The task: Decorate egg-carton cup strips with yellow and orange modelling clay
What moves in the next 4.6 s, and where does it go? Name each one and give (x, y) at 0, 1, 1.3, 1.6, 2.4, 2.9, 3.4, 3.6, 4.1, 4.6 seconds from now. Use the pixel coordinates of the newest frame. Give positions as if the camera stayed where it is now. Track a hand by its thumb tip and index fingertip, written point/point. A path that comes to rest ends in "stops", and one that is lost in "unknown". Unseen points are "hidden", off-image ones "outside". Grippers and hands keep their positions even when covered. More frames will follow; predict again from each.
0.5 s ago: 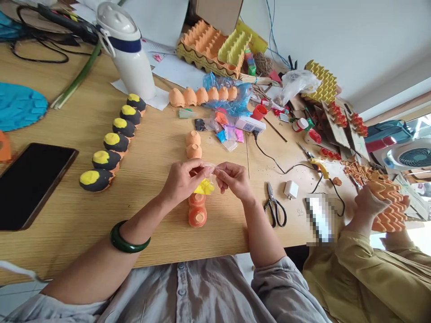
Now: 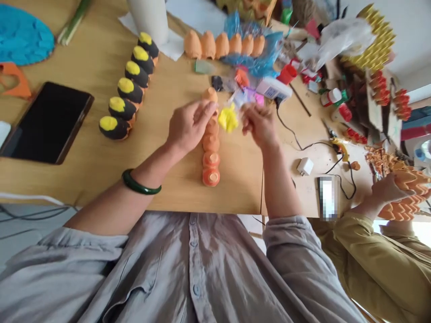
small plastic bag of yellow clay: (228, 118) (235, 94) stops
orange egg-carton strip with orange clay on its end cups: (211, 137) (211, 137) (208, 110) (213, 102) (209, 104) (206, 106) stops
left hand: (217, 104)/(214, 115) (199, 151)/(193, 139) (208, 148)/(208, 148) (220, 147)/(217, 148) (219, 150)/(216, 150) (221, 155)/(215, 151) (219, 151)/(217, 147) (220, 153)/(218, 149) (218, 154)/(218, 150) (225, 152)/(219, 155)
right hand: (239, 99)/(237, 113) (216, 145)/(217, 153) (215, 145)/(215, 149) (218, 145)/(218, 145) (218, 148)/(220, 144) (216, 149)/(217, 146) (218, 147)/(215, 143) (218, 147)/(214, 144) (217, 147)/(216, 142) (223, 149)/(221, 140)

